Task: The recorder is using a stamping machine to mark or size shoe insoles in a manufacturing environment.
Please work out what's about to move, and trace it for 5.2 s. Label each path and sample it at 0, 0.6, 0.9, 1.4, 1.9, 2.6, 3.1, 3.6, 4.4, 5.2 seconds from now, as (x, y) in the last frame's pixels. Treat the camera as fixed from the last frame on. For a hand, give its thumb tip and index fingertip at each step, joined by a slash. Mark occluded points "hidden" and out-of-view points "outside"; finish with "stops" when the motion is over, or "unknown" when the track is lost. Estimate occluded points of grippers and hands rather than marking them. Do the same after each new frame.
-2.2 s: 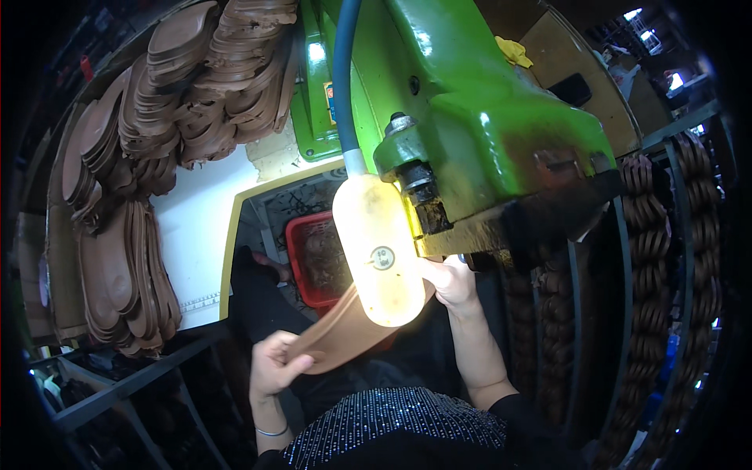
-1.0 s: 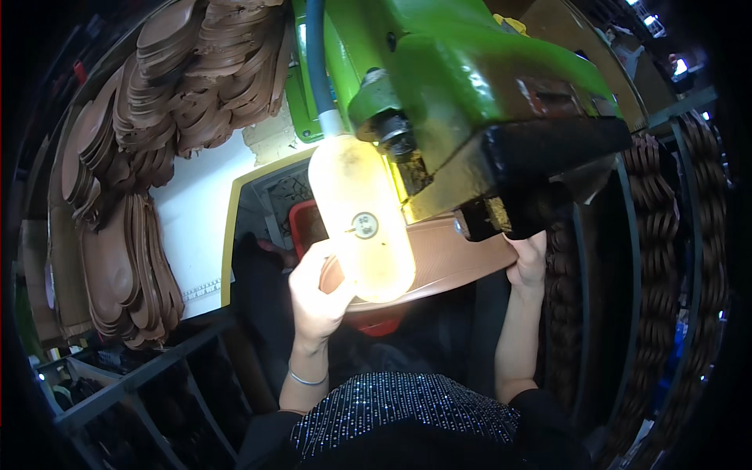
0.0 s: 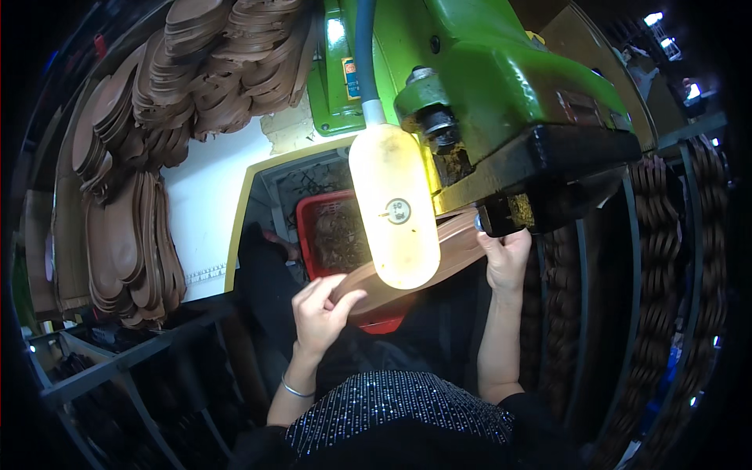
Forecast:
brown shoe insole: (411, 266) (385, 273) (385, 285) (412, 281) (543, 241) (506, 84) hidden hidden hidden hidden
brown shoe insole: (120, 235) (120, 235) (120, 235) (120, 235) (120, 235) (106, 248) (362, 272) (439, 286) (414, 265) (419, 262)
left hand: (360, 294)/(348, 279) (313, 268)/(309, 258) (345, 330)/(340, 317) (420, 252)/(413, 229) (222, 257)/(202, 243) (127, 259)/(111, 268) (321, 294)/(290, 239) (431, 236)/(427, 224) (346, 271)/(340, 243) (381, 272)/(373, 261)
right hand: (477, 230)/(486, 212) (473, 225)/(477, 223) (410, 231)/(424, 223) (429, 243)/(445, 231) (583, 237)/(600, 211) (417, 178)/(424, 159) (433, 267)/(429, 249) (425, 340)/(424, 310) (504, 239)/(509, 206) (476, 225)/(481, 209)

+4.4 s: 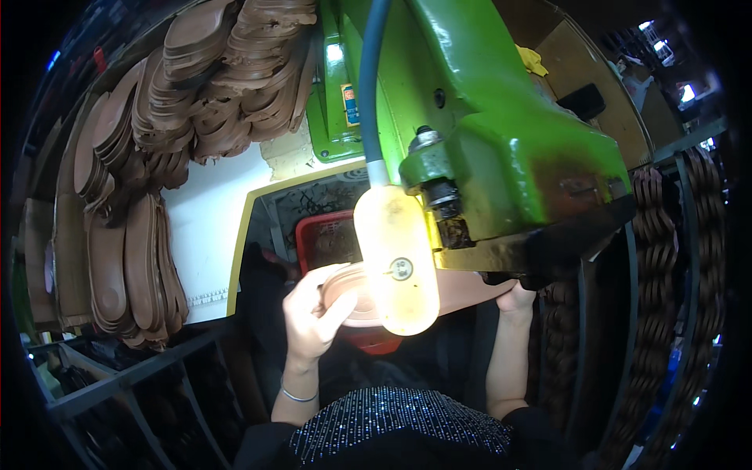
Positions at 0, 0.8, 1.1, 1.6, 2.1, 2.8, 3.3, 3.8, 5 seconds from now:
brown shoe insole: (417, 294) (423, 292) (406, 307) (396, 314) (397, 320) (433, 314) (451, 288) (360, 301) (385, 300)
left hand: (351, 297)/(345, 270) (385, 297)/(377, 286) (373, 298)/(361, 287) (379, 286)/(369, 277) (363, 289)/(353, 296) (400, 292)/(394, 275) (385, 283)/(388, 265) (283, 298)/(279, 283) (357, 301)/(323, 292)
right hand: (504, 262)/(509, 229) (477, 251)/(483, 235) (464, 258)/(470, 239) (425, 260)/(433, 242) (422, 276)/(429, 246) (458, 355)/(460, 341) (532, 243)/(528, 230) (444, 256)/(445, 239) (436, 263)/(440, 244)

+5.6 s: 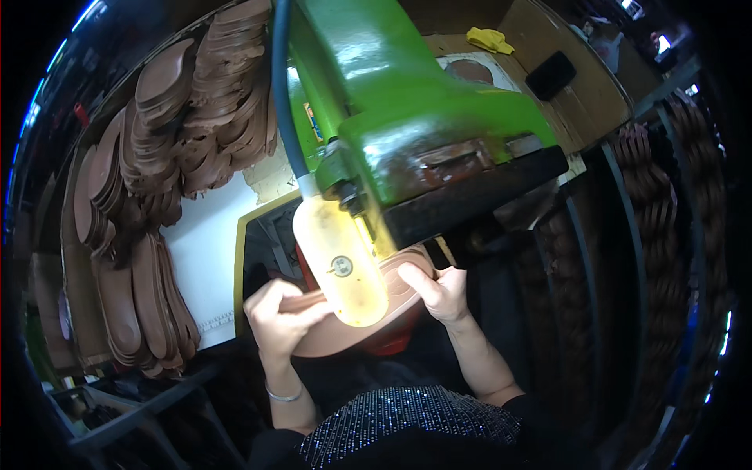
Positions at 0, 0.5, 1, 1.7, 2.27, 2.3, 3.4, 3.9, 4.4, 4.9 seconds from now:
brown shoe insole: (362, 308) (398, 313) (400, 313) (538, 90) (479, 84) (479, 84) hidden hidden hidden hidden
brown shoe insole: (149, 296) (149, 296) (149, 296) (149, 298) (164, 300) (177, 302) (425, 311) (447, 272) (372, 297) (375, 317)
left hand: (329, 299)/(298, 301) (384, 303)/(370, 289) (349, 287)/(341, 275) (163, 315)/(143, 322) (173, 356)/(158, 351) (182, 361)/(166, 354) (403, 281)/(399, 262) (400, 281)/(395, 263) (312, 312)/(309, 294) (346, 363)/(344, 343)
right hand: (403, 268)/(406, 251) (386, 277)/(416, 264) (376, 277)/(406, 263) (539, 149)/(554, 142) (365, 268)/(361, 256) (358, 275)/(350, 266) (447, 358)/(445, 328) (526, 212)/(525, 190) (482, 236)/(471, 218) (399, 262)/(403, 236)

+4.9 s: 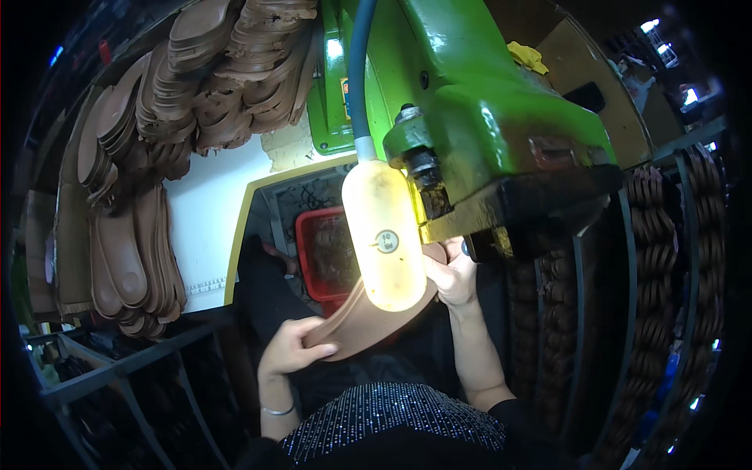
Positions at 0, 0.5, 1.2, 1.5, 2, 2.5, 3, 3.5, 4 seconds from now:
brown shoe insole: (376, 308) (434, 308) (439, 277) (458, 285) (420, 292) (352, 304) (450, 276) (375, 291) (370, 315)
left hand: (334, 351)/(334, 330) (421, 268)/(421, 254) (381, 281)/(383, 257) (397, 273)/(397, 256) (366, 281)/(361, 263) (284, 300)/(281, 294) (397, 266)/(392, 253) (306, 277)/(303, 271) (343, 343)/(338, 335)
right hand: (409, 255)/(417, 230) (422, 365)/(422, 341) (523, 239)/(524, 220) (531, 260)/(534, 236) (515, 244)/(518, 219) (444, 268)/(447, 227) (531, 256)/(531, 245) (462, 248)/(464, 228) (398, 262)/(411, 236)

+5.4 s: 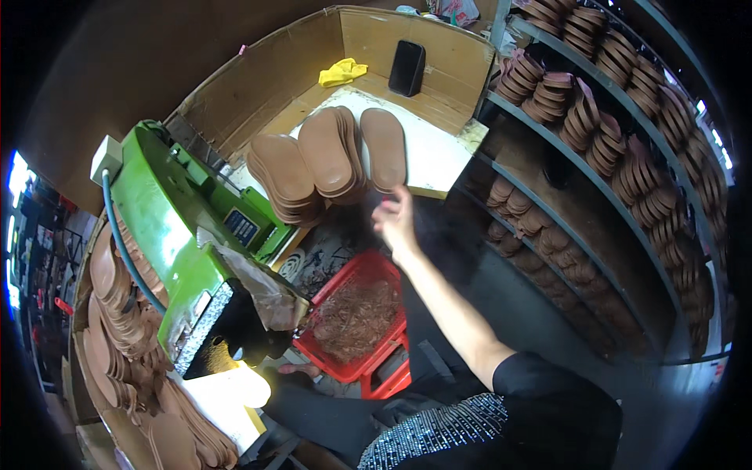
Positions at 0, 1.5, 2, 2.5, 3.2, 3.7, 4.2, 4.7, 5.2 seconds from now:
brown shoe insole: hidden (322, 355) (320, 381) (319, 353) (327, 379) (361, 365) (341, 349) (322, 347) (314, 360)
left hand: outside (304, 369)/(294, 357) (294, 413)/(295, 402) (324, 364)/(317, 361) (317, 380)/(313, 379) (340, 360)/(316, 344) (337, 353)/(323, 338) (320, 352)/(311, 347) (307, 365)/(298, 356)
right hand: (378, 213)/(395, 188) (408, 273)/(401, 248) (362, 311)/(352, 279) (366, 290)/(366, 271) (333, 334)/(318, 317) (426, 382)/(420, 371) (441, 255)/(434, 243) (420, 242)/(411, 228) (380, 216)/(374, 211)

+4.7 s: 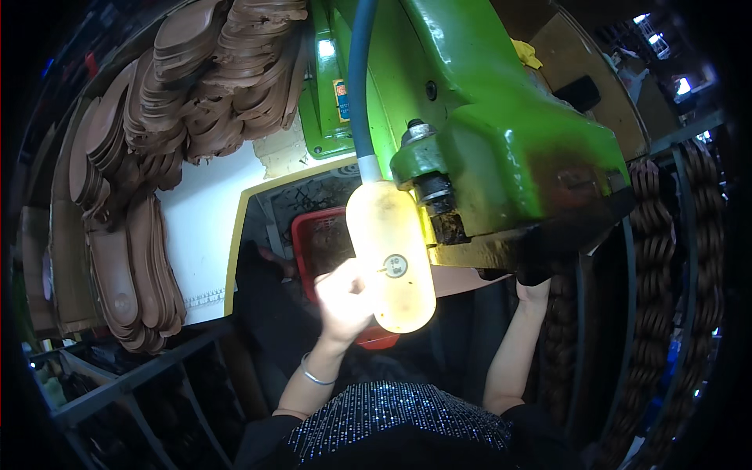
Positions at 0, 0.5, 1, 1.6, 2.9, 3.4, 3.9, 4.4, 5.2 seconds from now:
brown shoe insole: (437, 280) (424, 290) (366, 284) (385, 294) (396, 305) (414, 319) (450, 293) (360, 292) (370, 302)
left hand: (383, 273)/(377, 263) (367, 280)/(362, 265) (304, 288)/(295, 274) (353, 272)/(322, 263) (396, 296)/(383, 279) (404, 289)/(400, 278) (397, 287)/(393, 268) (305, 295)/(297, 280) (369, 281)/(354, 276)
right hand: (528, 243)/(526, 225) (524, 198)/(521, 190) (458, 256)/(462, 232) (467, 242)/(465, 229) (409, 266)/(425, 241) (416, 353)/(415, 338) (516, 272)/(525, 263) (431, 287)/(440, 267) (442, 265)/(446, 248)

